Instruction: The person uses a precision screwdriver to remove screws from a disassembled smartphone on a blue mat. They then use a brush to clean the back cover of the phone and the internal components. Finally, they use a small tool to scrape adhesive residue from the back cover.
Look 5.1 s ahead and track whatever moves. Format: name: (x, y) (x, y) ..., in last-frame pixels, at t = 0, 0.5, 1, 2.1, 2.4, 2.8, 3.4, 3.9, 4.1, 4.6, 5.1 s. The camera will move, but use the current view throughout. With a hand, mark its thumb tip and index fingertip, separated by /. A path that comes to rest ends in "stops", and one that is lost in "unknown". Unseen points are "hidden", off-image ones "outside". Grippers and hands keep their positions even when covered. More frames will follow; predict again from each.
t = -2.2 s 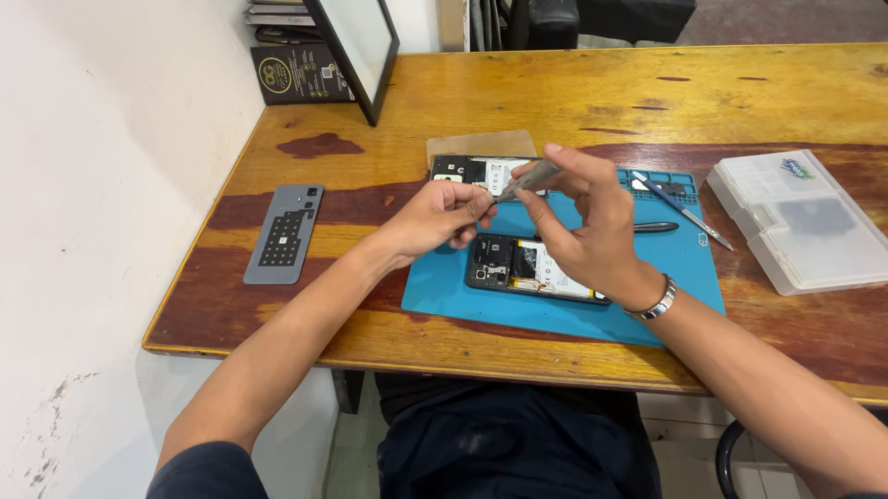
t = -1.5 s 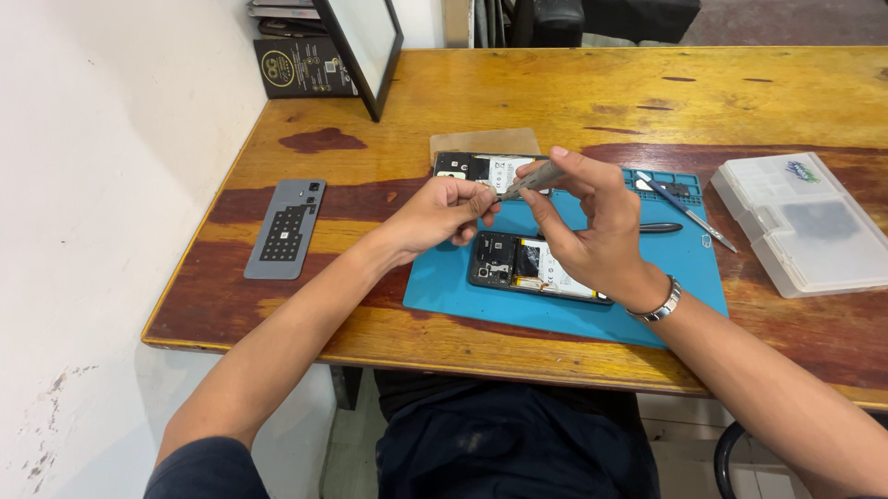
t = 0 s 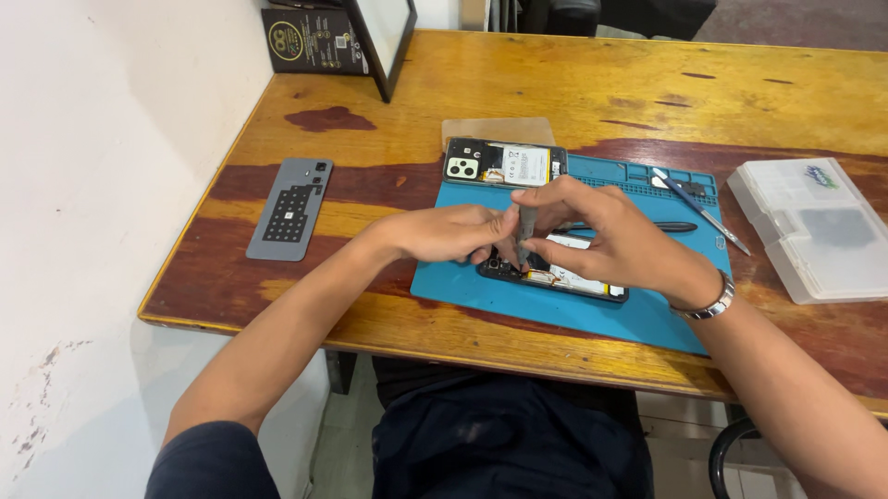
gray precision screwdriver: (526, 230) (521, 229) (527, 228) (527, 228) (528, 224) (524, 225) (521, 226) (520, 227) (520, 222) (571, 167) (579, 165)
left hand: (513, 213)/(515, 270) (450, 155)/(441, 160) (418, 217)/(427, 201) (425, 214)/(426, 205) (417, 201)/(424, 187) (422, 203)/(419, 199) (428, 206)/(433, 194) (440, 167)/(429, 170) (456, 145)/(447, 165) (504, 184)/(501, 201) (509, 183)/(504, 210)
right hand: (532, 250)/(517, 199) (535, 260)/(515, 199) (543, 252)/(521, 188) (537, 261)/(513, 191) (538, 256)/(516, 178) (533, 260)/(512, 178) (531, 262)/(506, 179) (527, 264)/(506, 180) (520, 244)/(503, 173) (562, 187)/(594, 117) (570, 181)/(619, 128)

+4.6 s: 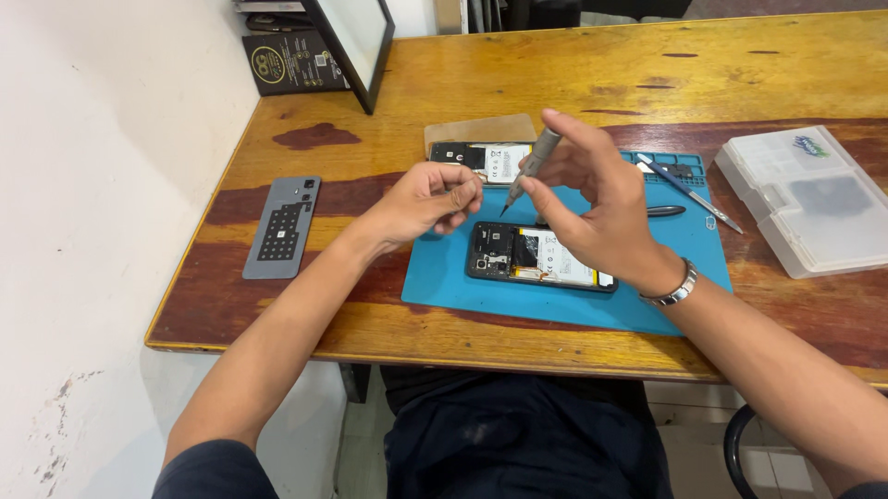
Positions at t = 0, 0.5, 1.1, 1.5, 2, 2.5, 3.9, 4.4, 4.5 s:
gray precision screwdriver: (531, 165) (537, 163) (532, 166) (518, 177) (489, 224) (481, 234) (485, 238) (485, 225) (484, 225)
left hand: (477, 187)/(478, 204) (480, 185)/(482, 211) (483, 191)/(481, 216) (494, 210)/(489, 230) (452, 186)/(480, 269) (431, 158)/(473, 214) (409, 203)/(409, 196) (409, 219)/(413, 206) (412, 218)/(414, 206)
right hand: (527, 186)/(545, 114) (533, 179)/(570, 124) (532, 183)/(565, 131) (518, 196)/(535, 131) (495, 243)/(479, 184) (485, 264)/(469, 205) (506, 240)/(476, 207) (506, 253)/(474, 180) (505, 254)/(475, 178)

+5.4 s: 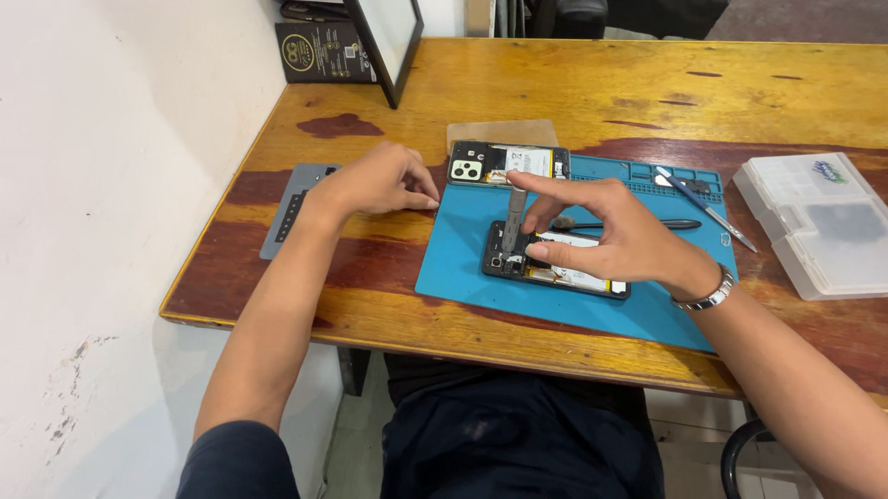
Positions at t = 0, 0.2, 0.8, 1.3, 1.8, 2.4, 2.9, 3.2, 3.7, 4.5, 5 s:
gray precision screwdriver: (513, 220) (514, 221) (510, 225) (520, 212) (568, 159) (579, 153) (575, 159) (577, 158) (564, 174) (556, 179) (539, 197)
left hand: (434, 209)/(435, 201) (433, 206)/(437, 200) (430, 204)/(427, 200) (472, 175)/(468, 190) (497, 210)/(501, 213) (512, 218)/(511, 213) (514, 203)/(519, 205) (513, 218)/(512, 213) (507, 218)/(508, 210) (516, 215)/(516, 207) (522, 221)/(527, 242)
right hand: (533, 255)/(510, 172) (533, 253)/(510, 174) (524, 263)/(502, 175) (522, 227)/(518, 163) (567, 167)/(595, 107) (576, 167)/(616, 108) (572, 172)/(609, 111) (572, 172)/(609, 111) (564, 186)/(598, 131) (553, 191)/(576, 142) (539, 207)/(531, 155)

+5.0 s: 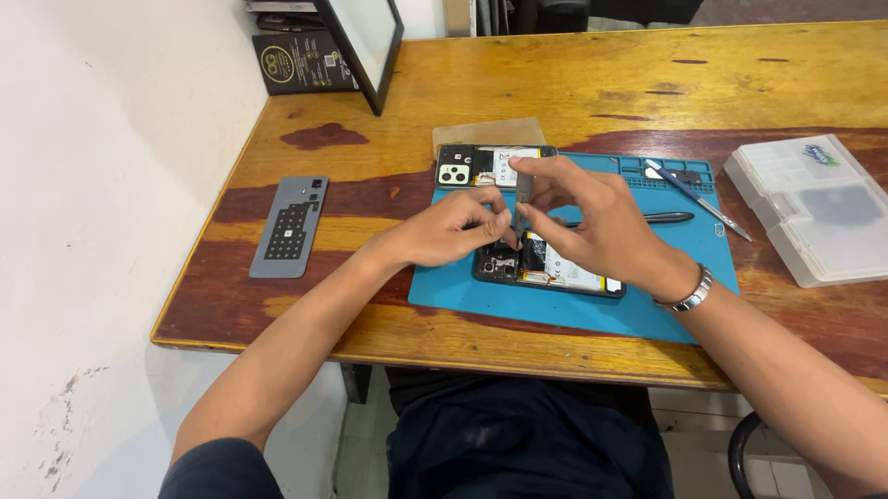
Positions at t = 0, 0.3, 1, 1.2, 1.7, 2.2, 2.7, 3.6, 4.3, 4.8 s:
gray precision screwdriver: (523, 204) (521, 207) (516, 214) (521, 215) (517, 220) (515, 222) (526, 213) (513, 214) stops
left hand: (508, 228)/(516, 247) (510, 236)/(516, 251) (508, 243)/(515, 252) (507, 240)/(515, 253) (431, 178)/(426, 179) (417, 231)/(425, 215) (415, 212)/(412, 204) (406, 205)/(410, 198) (412, 227)/(413, 217) (415, 229)/(418, 221)
right hand: (523, 213)/(511, 162) (522, 217)/(509, 168) (520, 225)/(504, 178) (521, 226)/(509, 183) (523, 239)/(504, 194) (524, 244)/(499, 193) (532, 234)/(516, 185) (522, 243)/(501, 178) stops

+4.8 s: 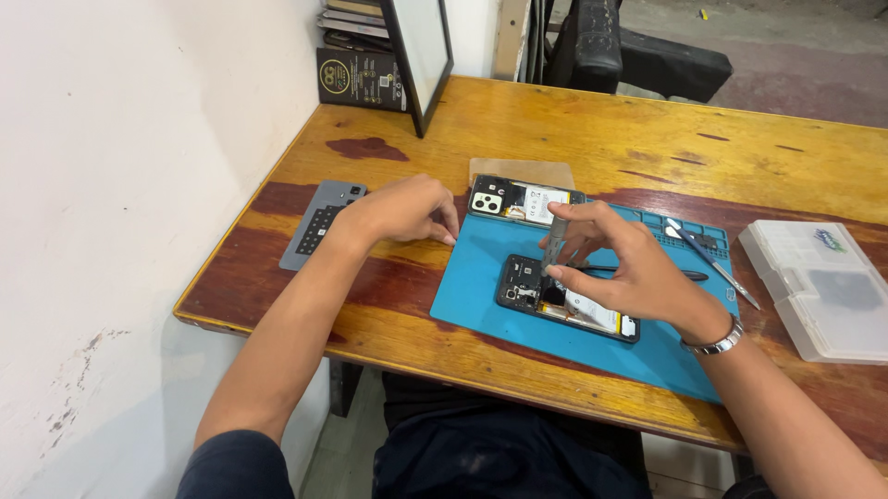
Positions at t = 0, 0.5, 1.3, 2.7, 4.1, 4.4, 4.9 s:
gray precision screwdriver: (555, 244) (553, 246) (562, 238) (605, 208) (645, 183) (706, 149) (692, 180)
left hand: (450, 243)/(453, 237) (444, 233)/(445, 233) (515, 223)/(515, 229) (535, 214)/(529, 235) (577, 201)/(582, 221) (597, 191)/(605, 213) (601, 193)/(610, 219)
right hand: (555, 274)/(549, 207) (553, 278)/(547, 209) (561, 267)/(557, 203) (600, 223)/(646, 188) (633, 199)/(679, 154) (696, 161)/(756, 119) (683, 186)/(746, 155)

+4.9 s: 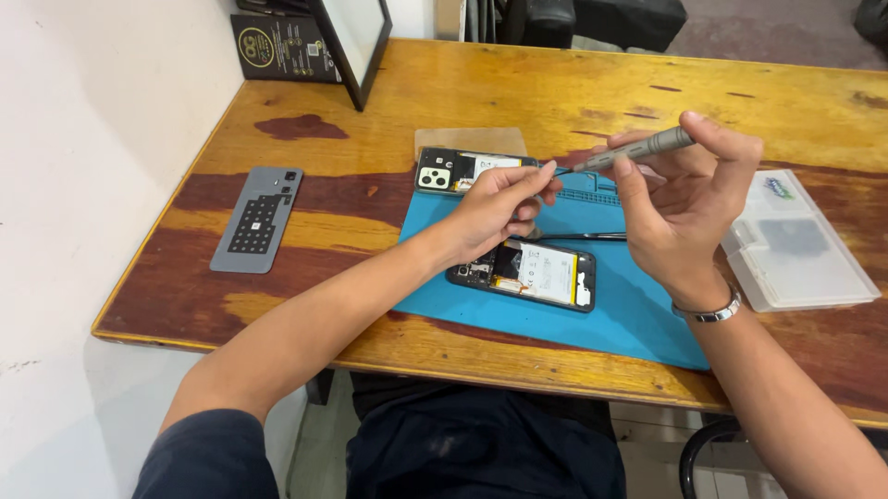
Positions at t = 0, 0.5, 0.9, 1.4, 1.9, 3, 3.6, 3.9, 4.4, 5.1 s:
gray precision screwdriver: (631, 150) (630, 152) (626, 155) (624, 157) (615, 150) (576, 200) (573, 205) (579, 205) (585, 205) (587, 213)
left hand: (547, 167)/(558, 194) (547, 167)/(559, 194) (547, 168)/(560, 193) (548, 171)/(560, 199) (554, 180)/(569, 206) (573, 226)/(550, 262) (574, 228)/(554, 256) (572, 227)/(556, 256) (568, 221)/(570, 238) (444, 140)/(431, 154)
right hand: (624, 156)/(684, 119) (622, 161)/(679, 124) (619, 163)/(673, 125) (617, 162)/(668, 126) (606, 157)/(650, 111) (582, 213)/(571, 168) (583, 221)/(572, 181) (586, 220)/(589, 192) (592, 223)/(596, 174) (601, 229)/(591, 190)

